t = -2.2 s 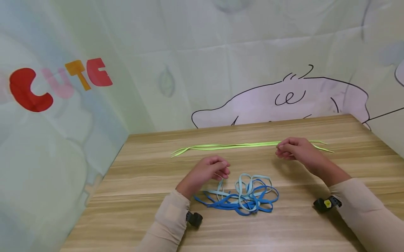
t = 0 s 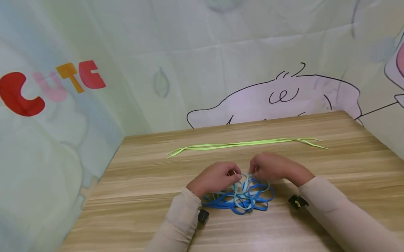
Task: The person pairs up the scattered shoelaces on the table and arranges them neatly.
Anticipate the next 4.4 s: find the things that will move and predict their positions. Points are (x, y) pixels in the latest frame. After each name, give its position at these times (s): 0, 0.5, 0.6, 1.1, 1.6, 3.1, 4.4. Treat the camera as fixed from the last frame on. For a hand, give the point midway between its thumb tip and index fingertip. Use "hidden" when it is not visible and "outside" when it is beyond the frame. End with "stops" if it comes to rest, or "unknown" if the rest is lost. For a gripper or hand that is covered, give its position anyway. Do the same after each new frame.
light blue shoelace: (246, 178) (245, 176) (245, 174) (244, 162) (239, 152) (249, 132) (248, 133)
left hand: (234, 175) (237, 181) (237, 180) (233, 171) (215, 157) (194, 144) (187, 141)
right hand: (245, 174) (242, 173) (241, 171) (242, 163) (247, 149) (275, 124) (277, 124)

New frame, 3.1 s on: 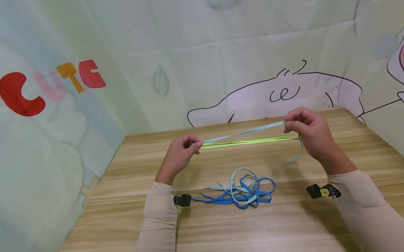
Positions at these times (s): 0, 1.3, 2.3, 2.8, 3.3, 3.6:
light blue shoelace: (249, 131) (248, 132) (249, 138) (250, 140) stops
left hand: (194, 143) (188, 140) (184, 149) (183, 150) (179, 149) (177, 149)
right hand: (276, 122) (278, 122) (284, 126) (287, 128) (289, 127) (291, 128)

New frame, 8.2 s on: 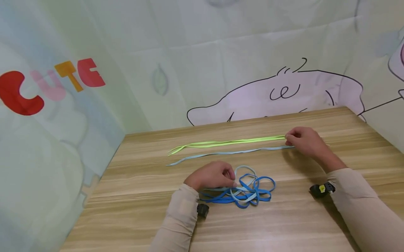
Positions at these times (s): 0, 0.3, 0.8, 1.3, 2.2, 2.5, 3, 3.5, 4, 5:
light blue shoelace: (236, 184) (235, 182) (234, 180) (235, 178) (237, 167) (237, 161) (238, 155) (238, 143) (240, 140) (236, 127)
left hand: (227, 182) (226, 180) (222, 181) (224, 179) (227, 169) (228, 163) (228, 158) (226, 150) (228, 147) (224, 139)
right hand: (277, 137) (273, 139) (271, 141) (270, 142) (269, 144) (268, 144) (268, 144) (260, 147) (243, 156) (230, 175)

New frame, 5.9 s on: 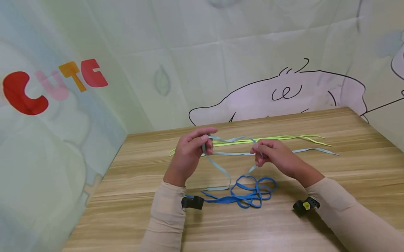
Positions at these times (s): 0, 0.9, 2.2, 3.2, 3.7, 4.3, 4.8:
light blue shoelace: (230, 140) (233, 135) (238, 133) (246, 138) (246, 142) (246, 146) (250, 150)
left hand: (205, 135) (193, 134) (187, 142) (182, 148) (181, 152) (181, 156) (182, 157)
right hand: (246, 151) (258, 139) (274, 129) (291, 126) (292, 131) (294, 135) (301, 139)

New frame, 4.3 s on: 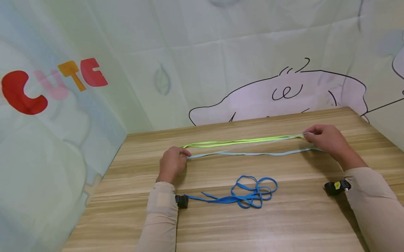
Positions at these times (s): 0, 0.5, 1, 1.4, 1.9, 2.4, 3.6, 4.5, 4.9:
light blue shoelace: (246, 146) (250, 150) (249, 151) (250, 154) stops
left hand: (181, 156) (182, 157) (181, 158) (180, 160) (178, 162) (179, 160) (209, 172) (227, 186) (227, 189)
right hand: (294, 135) (301, 139) (303, 141) (304, 142) (309, 144) (310, 145) (285, 150) (262, 161) (256, 167)

